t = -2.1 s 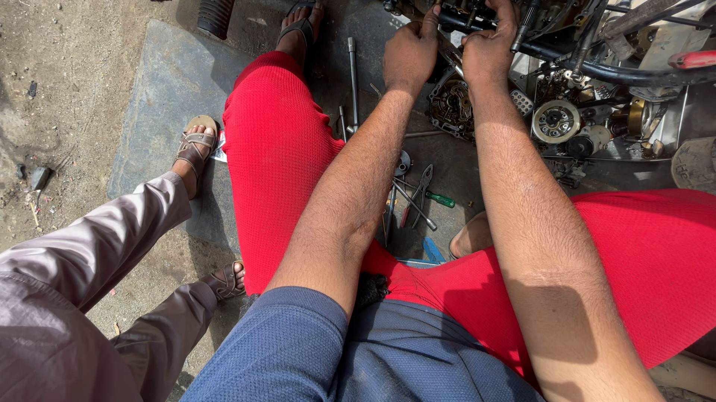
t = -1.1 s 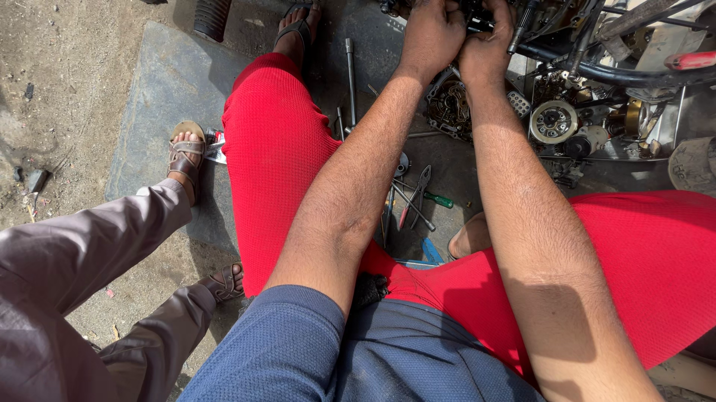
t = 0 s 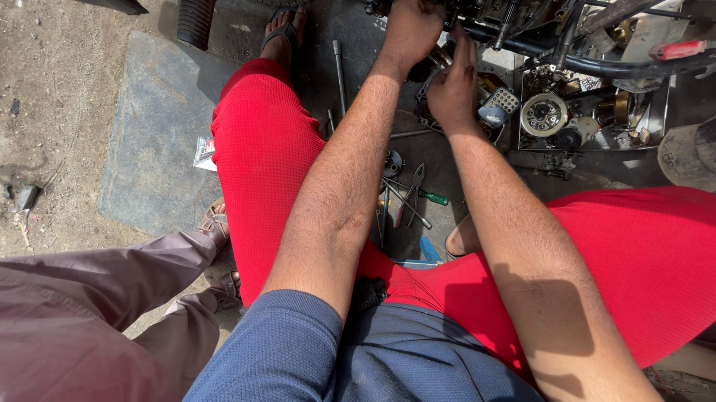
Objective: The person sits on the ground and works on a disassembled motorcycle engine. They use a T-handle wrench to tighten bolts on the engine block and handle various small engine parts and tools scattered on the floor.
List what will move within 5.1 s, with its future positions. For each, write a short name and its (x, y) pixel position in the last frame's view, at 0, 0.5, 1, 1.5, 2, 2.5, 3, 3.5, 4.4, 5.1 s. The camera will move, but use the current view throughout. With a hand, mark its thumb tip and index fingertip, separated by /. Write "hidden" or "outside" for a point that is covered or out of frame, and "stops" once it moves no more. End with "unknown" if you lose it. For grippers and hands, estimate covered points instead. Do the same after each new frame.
left hand: (448, 2)/(449, 0) (448, 5)/(452, 3) (445, 1)/outside outside outside outside outside outside outside outside
right hand: (444, 70)/(455, 10) (408, 173)/(380, 161) (409, 167)/(390, 148) (430, 175)/(422, 168) (424, 166)/(414, 157) (423, 166)/(414, 158) (501, 77)/(500, 70) (467, 118)/(468, 122) (373, 161)/(369, 152) (428, 172)/(428, 169)

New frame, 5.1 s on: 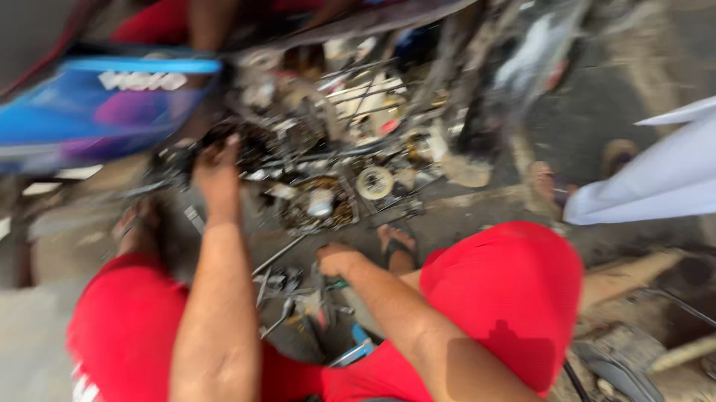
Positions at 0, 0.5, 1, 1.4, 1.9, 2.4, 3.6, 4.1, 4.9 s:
left hand: (234, 128)/(219, 132) (230, 128)/(230, 135) (237, 129)/(231, 132) (239, 129)/(231, 133) (239, 131)/(219, 139) (238, 130)/(221, 140) (225, 126)/(224, 131) (222, 125)/(225, 131) (245, 152)/(229, 129)
right hand: (320, 268)/(320, 265) (312, 278)/(311, 276) stops

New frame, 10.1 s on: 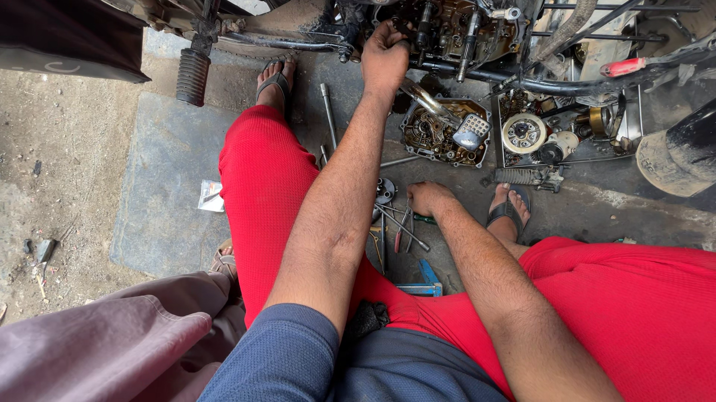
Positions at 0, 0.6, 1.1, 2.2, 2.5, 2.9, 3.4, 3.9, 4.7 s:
left hand: (408, 37)/(411, 9) (409, 35)/(411, 7) (408, 34)/(411, 3) (414, 3)/outside (413, 10)/(415, 5) (413, 7)/(411, 3) (413, 8)/(411, 10) (412, 9)/(411, 9) (416, 4)/(414, 7)
right hand: (410, 203)/(410, 198) (409, 203)/(410, 198) (408, 203)/(408, 196) (429, 57)/(433, 45) (425, 47)/(433, 28) (429, 35)/(427, 29) (430, 33)/(426, 28) (429, 40)/(429, 30) (429, 39)/(428, 27)

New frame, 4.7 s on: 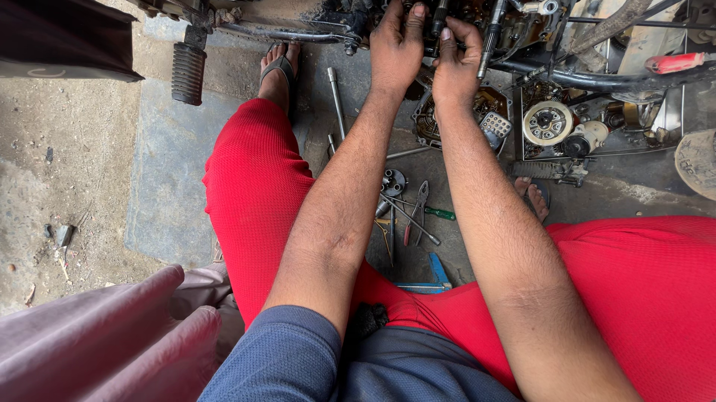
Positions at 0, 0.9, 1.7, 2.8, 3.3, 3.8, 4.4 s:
left hand: outside outside outside outside outside outside/(424, 11) outside
right hand: (446, 23)/(445, 9) (449, 28)/(446, 12) (445, 23)/(442, 6) (448, 21)/(442, 2) (450, 55)/(454, 30) (404, 199)/(402, 198) (426, 185)/(420, 179)

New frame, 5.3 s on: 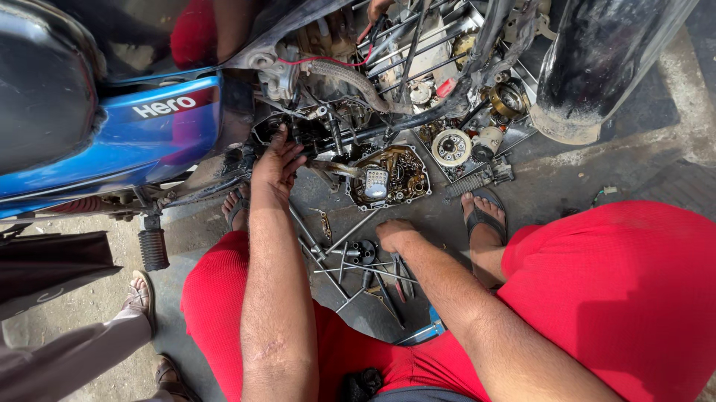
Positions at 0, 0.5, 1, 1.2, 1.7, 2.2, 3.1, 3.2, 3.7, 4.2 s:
dark grey cloth rag: (360, 383) (360, 383) (360, 383) (360, 383) outside (278, 239) (266, 243) (258, 238) (420, 265) (424, 263)
left hand: (284, 120)/(298, 138) (283, 120)/(294, 137) (276, 121)/(292, 135) (293, 184)/(296, 183) outside (316, 278)/(291, 269) (266, 248)/(259, 227) (252, 262)/(267, 227) (256, 252)/(256, 239) (217, 237)/(220, 226)
right hand: (388, 240)/(381, 236) (387, 240)/(382, 236) (390, 243)/(384, 239) (388, 247)/(387, 241) (357, 244)/(356, 242) (284, 238)/(279, 253) (271, 246)/(262, 221) (260, 247)/(249, 225) (374, 269)/(382, 244) (381, 235)/(384, 229)

